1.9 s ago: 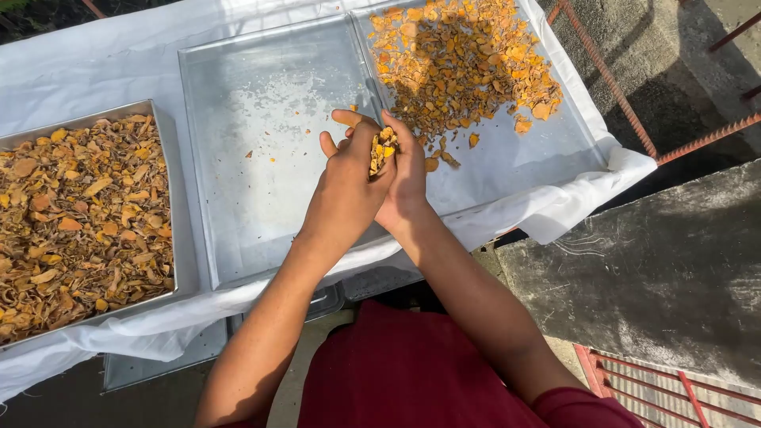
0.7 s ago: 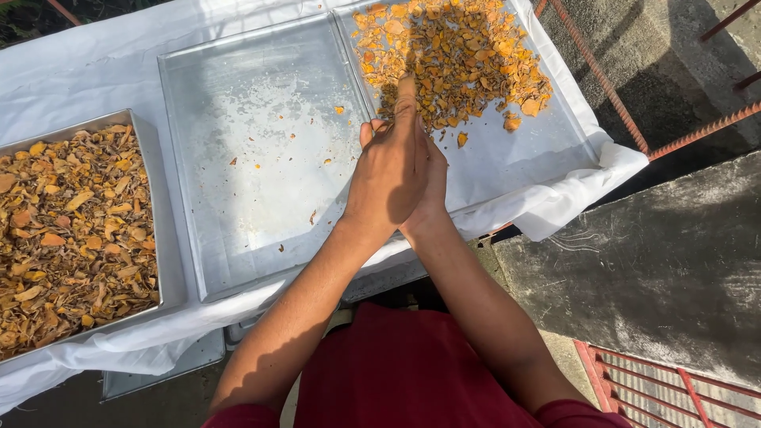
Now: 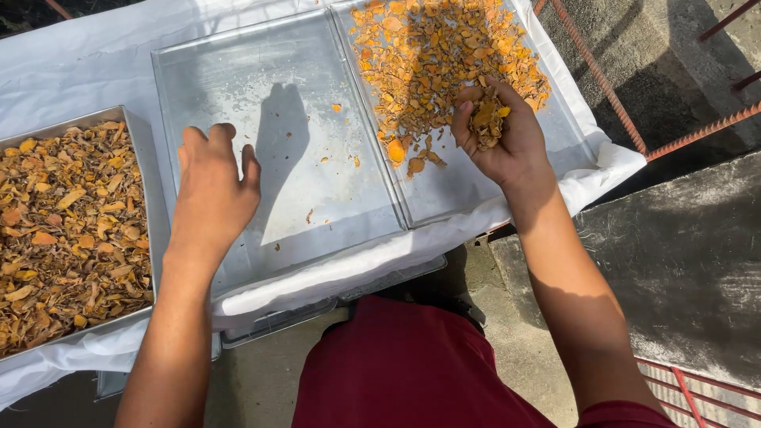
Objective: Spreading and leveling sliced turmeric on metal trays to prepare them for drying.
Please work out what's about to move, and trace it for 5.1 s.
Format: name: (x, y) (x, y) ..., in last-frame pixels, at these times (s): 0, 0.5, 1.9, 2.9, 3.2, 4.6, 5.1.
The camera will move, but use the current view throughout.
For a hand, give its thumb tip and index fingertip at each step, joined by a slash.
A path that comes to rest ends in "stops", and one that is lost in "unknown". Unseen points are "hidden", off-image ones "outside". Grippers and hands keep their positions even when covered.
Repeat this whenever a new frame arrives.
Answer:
handful of turmeric slices: (487, 117) (516, 97) (463, 101) (435, 116) (426, 119) hidden hidden
left hand: (249, 155)/(237, 140) (58, 259)/(24, 267) (90, 256)/(45, 263) (90, 255)/(47, 263) (106, 249)/(71, 262) (108, 253)/(77, 272) (109, 278)/(52, 260)
right hand: (489, 80)/(480, 90) (500, 80)/(495, 85) (448, 119)/(453, 122) (424, 134)/(435, 144) (417, 136)/(429, 147) (321, 229)/(313, 213) (318, 234)/(310, 219)

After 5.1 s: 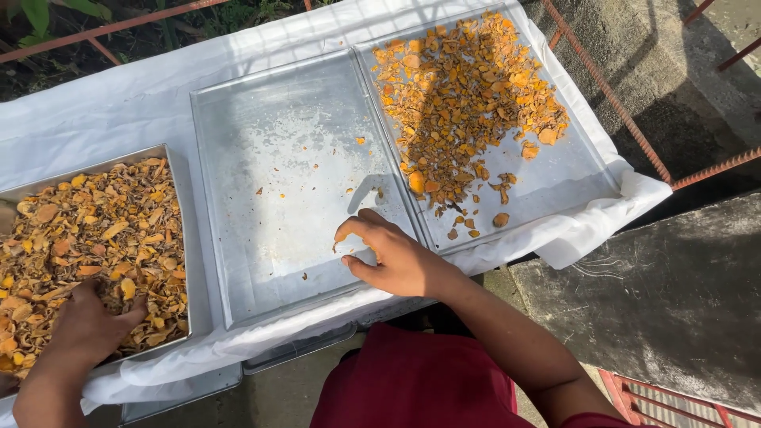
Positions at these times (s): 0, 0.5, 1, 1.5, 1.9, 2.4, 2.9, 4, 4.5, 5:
handful of turmeric slices: hidden hidden hidden (112, 282) (80, 283) (67, 229) (371, 116) (545, 125) (514, 139) (528, 124)
left hand: (145, 302)/(94, 284) (143, 290)/(101, 287) (131, 293)/(106, 301) (128, 286)/(106, 301) (105, 276)/(84, 298) (93, 221)/(82, 244) (383, 121)/(376, 111) (546, 100)/(535, 109) (471, 127)/(448, 149) (493, 145)/(481, 148)
right hand: (347, 262)/(339, 247) (348, 266)/(340, 248) (349, 263)/(342, 248) (349, 255)/(340, 241) (354, 243)/(340, 237) (287, 185)/(268, 199) (392, 92)/(359, 91) (534, 101)/(528, 104) (490, 127)/(492, 125) (510, 137)/(521, 144)

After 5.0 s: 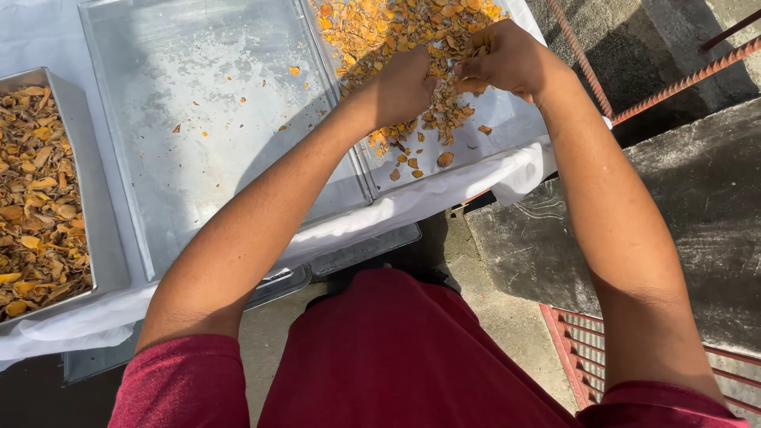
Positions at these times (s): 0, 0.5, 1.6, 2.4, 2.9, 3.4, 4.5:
handful of turmeric slices: (474, 53) (482, 34) (494, 36) (492, 56) hidden hidden hidden
left hand: (438, 78)/(426, 82) (451, 61)/(441, 66) (440, 48)/(420, 52) unknown
right hand: (455, 68)/(466, 76) (462, 59)/(471, 54) (467, 54)/(509, 65) (475, 72)/(512, 77) (469, 88)/(480, 68) (246, 151)/(247, 134) outside

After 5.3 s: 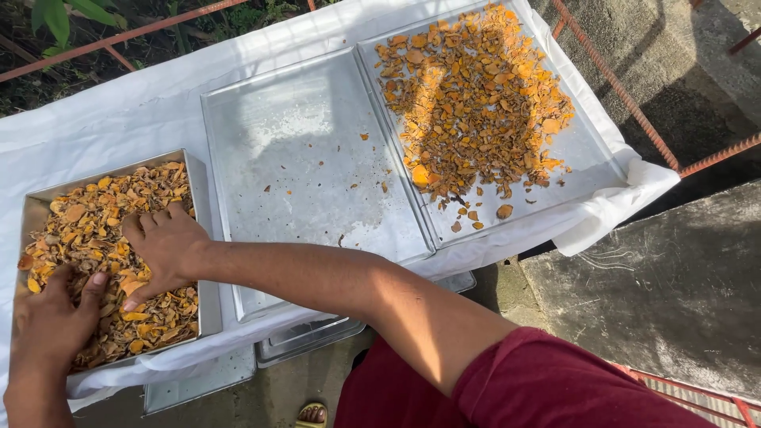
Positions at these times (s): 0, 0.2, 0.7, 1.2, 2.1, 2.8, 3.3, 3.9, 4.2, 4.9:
handful of turmeric slices: hidden hidden hidden hidden (317, 133) (598, 110) (600, 115) (605, 112) (605, 107) (601, 112)
left hand: (101, 269)/(63, 267) (105, 266)/(50, 282) (130, 286)/(82, 294) (111, 281)/(85, 294) (130, 274)/(77, 283) (127, 276)/(109, 271) (130, 277)/(109, 268) (128, 278)/(114, 266) (125, 277)/(113, 271) (120, 278)/(109, 272)
right hand: (126, 307)/(134, 225) (140, 298)/(128, 230) (163, 273)/(129, 240) (143, 263)/(139, 251) (293, 143)/(297, 149) (573, 113)/(568, 118) (575, 119)/(570, 119) (577, 122)/(579, 113) (581, 115)/(585, 101) (572, 104)/(574, 89)

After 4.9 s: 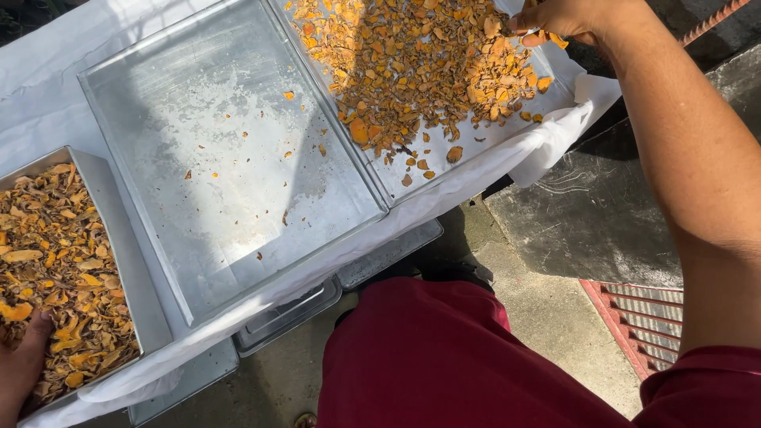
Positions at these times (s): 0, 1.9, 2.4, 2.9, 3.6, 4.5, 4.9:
handful of turmeric slices: hidden hidden hidden hidden outside (98, 183) (342, 98)
left hand: (48, 308)/(35, 303) (33, 302)/(49, 333) (38, 304)/(35, 334) (40, 304)/(22, 337) outside (116, 183)/(103, 179) (352, 108)/(345, 119)

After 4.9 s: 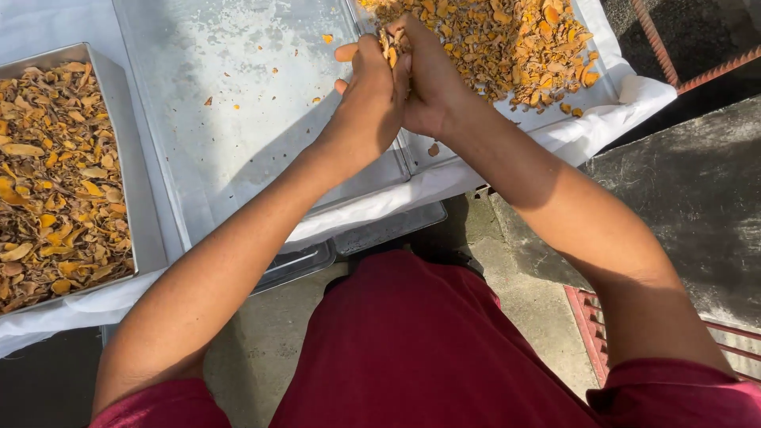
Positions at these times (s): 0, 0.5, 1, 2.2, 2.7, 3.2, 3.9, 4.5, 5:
handful of turmeric slices: (394, 46) (456, 82) (452, 111) (478, 99) (485, 92) (494, 88) hidden hidden hidden
left hand: (401, 60)/(390, 72) (458, 84)/(441, 82) (439, 121)/(416, 132) (241, 102)/(232, 111) unknown
right hand: (383, 28)/(337, 55) (438, 51)/(433, 63) (447, 95)/(441, 113) (458, 118)/(453, 113) (469, 114)/(464, 112) (474, 112)/(468, 107) (232, 163)/(219, 155) (25, 227)/(25, 188) outside

